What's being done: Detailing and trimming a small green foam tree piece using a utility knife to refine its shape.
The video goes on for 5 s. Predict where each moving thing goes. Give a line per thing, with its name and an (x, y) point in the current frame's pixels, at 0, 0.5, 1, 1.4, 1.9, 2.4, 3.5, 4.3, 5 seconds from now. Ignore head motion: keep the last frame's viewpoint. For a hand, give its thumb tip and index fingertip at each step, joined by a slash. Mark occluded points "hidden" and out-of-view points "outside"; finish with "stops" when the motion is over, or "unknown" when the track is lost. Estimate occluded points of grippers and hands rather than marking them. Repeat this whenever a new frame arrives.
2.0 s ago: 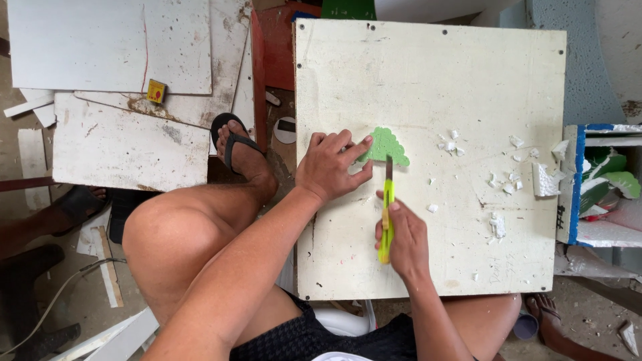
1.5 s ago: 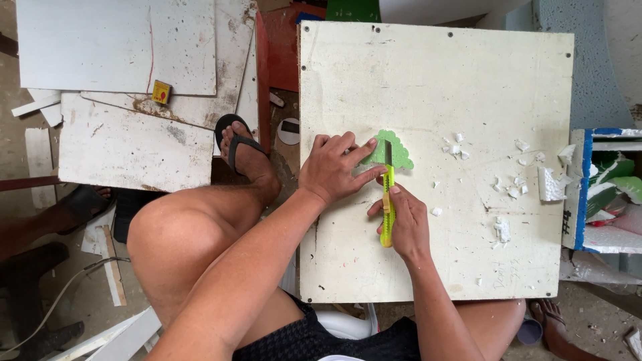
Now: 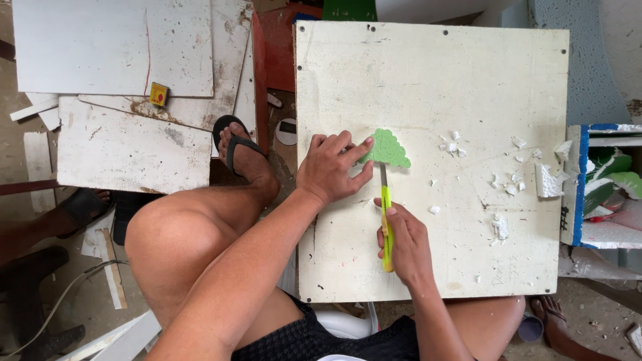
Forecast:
yellow-green utility knife: (386, 218) (370, 198) (373, 198) (374, 206) (395, 214) (392, 206) (415, 175) (391, 201) (381, 198)
left hand: (371, 163)/(371, 146) (373, 163)/(374, 144) (370, 162)/(373, 145) (369, 160)/(370, 147) (369, 160)/(372, 146) (385, 172)/(373, 143) (366, 162)/(373, 140) (375, 163)/(364, 155) (381, 164)/(365, 153)
right hand: (392, 208)/(372, 204) (375, 186)/(367, 180) (377, 185)/(365, 181) (378, 190)/(365, 188) (404, 207)/(388, 198) (399, 199)/(385, 191) (422, 173)/(401, 170) (397, 193)/(382, 182) (388, 188)/(373, 179)

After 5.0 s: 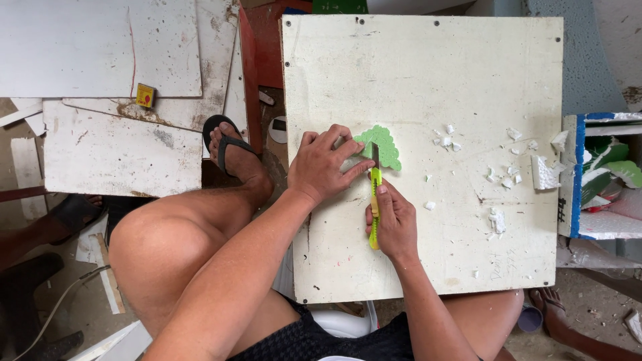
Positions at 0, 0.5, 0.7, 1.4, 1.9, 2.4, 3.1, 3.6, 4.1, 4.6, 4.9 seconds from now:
right hand: (382, 186)/(367, 177) (379, 184)/(367, 176) (379, 184)/(368, 174) (380, 180)/(367, 177) (381, 184)/(370, 182) (380, 190)/(369, 187) (387, 184)/(378, 175) (385, 183)/(376, 175) (380, 186)/(382, 177) stops

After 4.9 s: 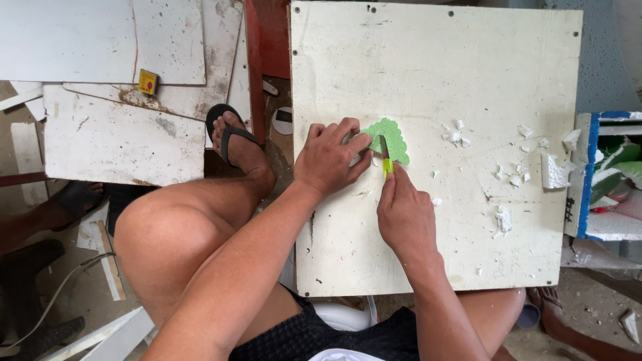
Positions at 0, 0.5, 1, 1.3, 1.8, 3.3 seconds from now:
yellow-green utility knife: (389, 182) (401, 192) (381, 193) (381, 192) (382, 191) (410, 179)
left hand: (374, 150)/(354, 151) (377, 154)/(358, 149) (377, 156)/(363, 145) (378, 155)/(363, 145) (379, 155)/(362, 146) (393, 160)/(361, 145)
right hand: (392, 175)/(393, 169) (408, 189)/(391, 180) (388, 183)/(370, 179) (387, 181)/(370, 177) (389, 180)/(370, 177) (416, 178)/(408, 170)

